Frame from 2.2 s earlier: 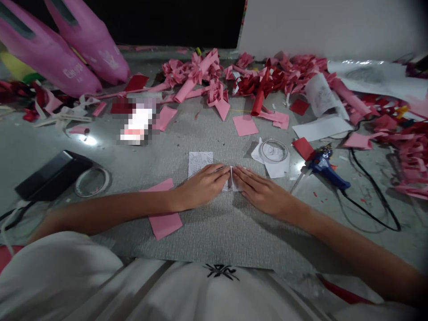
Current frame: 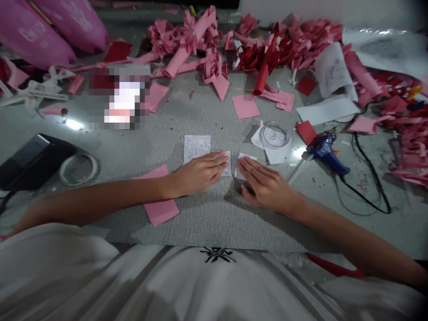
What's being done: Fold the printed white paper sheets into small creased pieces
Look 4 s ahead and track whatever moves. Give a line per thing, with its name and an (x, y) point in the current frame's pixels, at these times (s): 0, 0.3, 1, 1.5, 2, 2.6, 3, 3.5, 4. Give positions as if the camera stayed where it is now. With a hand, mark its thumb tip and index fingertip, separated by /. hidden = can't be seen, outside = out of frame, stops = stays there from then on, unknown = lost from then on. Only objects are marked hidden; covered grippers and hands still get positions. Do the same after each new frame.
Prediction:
small printed white paper: (225, 165) (227, 162) (237, 163) (232, 171) (242, 164) (257, 154) (249, 148) (250, 143) (246, 147)
torn white paper piece: (245, 166) (241, 163) (272, 149) (261, 149) (263, 148) (260, 162) (258, 158) (257, 158) hidden
thin tape ring: (275, 136) (275, 136) (275, 136) (262, 141) (266, 138) (269, 137) (273, 133) (274, 135) (267, 144)
left hand: (222, 172)/(231, 166) (221, 170)/(233, 163) (224, 176)/(236, 168) (230, 186)/(227, 174) (232, 162)/(238, 154) (250, 151)/(254, 148) (244, 145)/(255, 140) (245, 144)/(247, 148) (232, 172)/(241, 158)
right hand: (243, 185)/(235, 166) (245, 181)/(232, 163) (264, 154)/(266, 139) (260, 156)/(255, 151) (263, 152)/(259, 151) (262, 153)/(252, 150) (265, 145)/(261, 147) (258, 154)/(252, 147) (252, 158)/(247, 153)

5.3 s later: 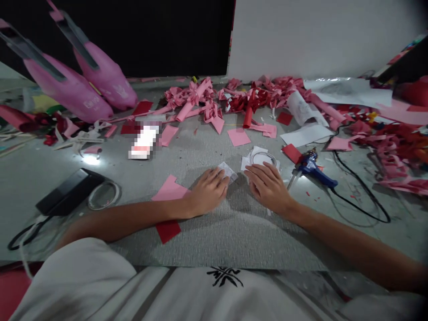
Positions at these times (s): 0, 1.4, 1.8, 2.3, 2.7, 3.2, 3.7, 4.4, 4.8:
printed white paper square: (225, 173) (234, 186) (235, 191) (235, 193) (233, 192) (234, 187) (234, 183) (234, 183) (237, 190)
left hand: (225, 188)/(229, 180) (226, 187)/(226, 184) (225, 189)/(232, 187) (222, 190)/(233, 184) (233, 188)/(234, 186) (234, 185)/(234, 181) (233, 186)/(233, 179) (233, 190)/(233, 178) (236, 197)/(236, 190)
right hand: (252, 181)/(241, 173) (246, 189)/(244, 182) (249, 191)/(246, 188) (251, 193)/(242, 192) (244, 193)/(239, 180) (238, 185)/(238, 185) (238, 186)/(241, 180) (238, 186)/(242, 181) (238, 186)/(240, 194)

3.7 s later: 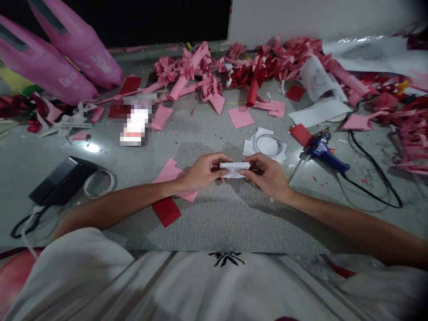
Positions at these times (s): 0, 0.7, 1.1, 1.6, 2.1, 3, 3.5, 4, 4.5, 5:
printed white paper square: (235, 169) (236, 170) (239, 177) (237, 179) (247, 170) (236, 171) (234, 170) (238, 178) (245, 184) (239, 180)
left hand: (234, 173)/(234, 165) (234, 176)/(234, 164) (237, 185)/(238, 176) (238, 172)/(233, 180) (233, 164)/(231, 175) (233, 170)/(240, 169) (235, 175)/(240, 165) (235, 178)/(243, 166) (238, 184)/(242, 171) (234, 176)/(228, 166)
right hand: (239, 173)/(243, 166) (240, 172)/(245, 166) (240, 172)/(241, 181) (246, 168)/(255, 182) (254, 160)/(256, 173) (244, 168)/(243, 169) (247, 166)/(248, 168) (246, 167)/(245, 169) (248, 169)/(247, 171) (250, 165)/(249, 166)

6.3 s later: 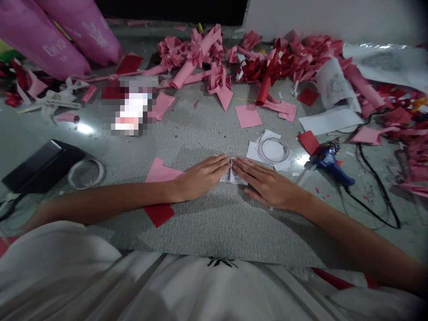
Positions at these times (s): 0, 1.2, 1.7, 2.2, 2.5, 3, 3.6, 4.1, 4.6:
printed white paper square: (231, 170) (231, 167) (225, 166) (226, 162) (226, 164) (222, 157) (235, 163) (269, 143) hidden
torn printed paper piece: hidden hidden (247, 166) (237, 169) (237, 167) (229, 172) (271, 153) (279, 156) hidden
left hand: (218, 173)/(234, 167) (222, 172)/(232, 164) (222, 175)/(231, 169) (226, 175)/(234, 161) (229, 178)/(232, 166) (227, 159)/(229, 155) (229, 168)/(239, 160) (266, 156)/(267, 154) (242, 147)/(252, 149)
right hand: (243, 191)/(232, 167) (243, 193)/(231, 174) (245, 194)/(234, 175) (244, 189)/(230, 176) (243, 183)/(237, 176) (241, 186)/(231, 178) (271, 159)/(273, 160) (283, 146)/(280, 151) (271, 158)/(267, 155)

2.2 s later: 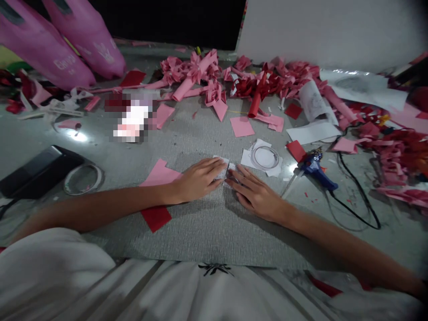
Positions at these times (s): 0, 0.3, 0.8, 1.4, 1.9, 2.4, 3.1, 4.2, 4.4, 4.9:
printed white paper square: (221, 168) (221, 170) (218, 163) (230, 168) (261, 151) hidden hidden hidden hidden hidden
torn printed paper piece: (232, 175) (232, 173) (225, 177) (263, 160) (270, 162) hidden hidden hidden hidden hidden
medium printed white sheet: (314, 132) (314, 132) (314, 132) (314, 132) (314, 132) (314, 132) (306, 130) (237, 175) (237, 177) (310, 131)
left hand: (222, 180)/(229, 167) (225, 183)/(227, 172) (222, 164)/(225, 161) (225, 174)/(234, 166) (259, 163)/(260, 161) (237, 154)/(245, 156) (200, 175)/(213, 166) (228, 169)/(225, 152) (227, 169)/(218, 141) (225, 169)/(226, 157)
right hand: (239, 193)/(226, 181) (238, 188)/(232, 181) (236, 191)/(227, 183) (264, 166)/(265, 167) (273, 153)/(271, 158) (263, 165)/(260, 162) (322, 132)/(314, 137) (244, 172)/(242, 169) (247, 171)/(240, 170) (315, 122)/(317, 119)

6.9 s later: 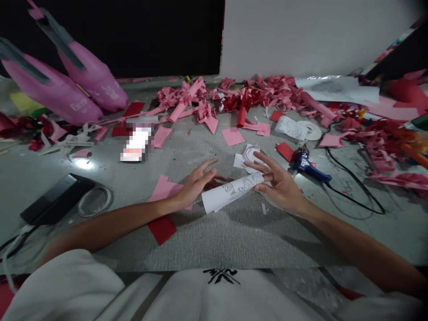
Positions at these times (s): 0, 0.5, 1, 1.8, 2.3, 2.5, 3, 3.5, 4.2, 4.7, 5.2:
large curled printed white sheet: (233, 192) (234, 184) (227, 183) (236, 174) (235, 175) (236, 176) (234, 179) stops
left hand: (217, 168)/(220, 161) (224, 176)/(225, 169) (222, 186)/(222, 189) (228, 186)/(227, 185) (227, 185)/(226, 183) (228, 186)/(227, 182) (225, 179)/(221, 190) stops
right hand: (253, 186)/(253, 153) (251, 174)/(255, 162) (245, 178)/(250, 173) (244, 180)/(251, 192) (247, 178)/(250, 193) (247, 179)/(252, 195) stops

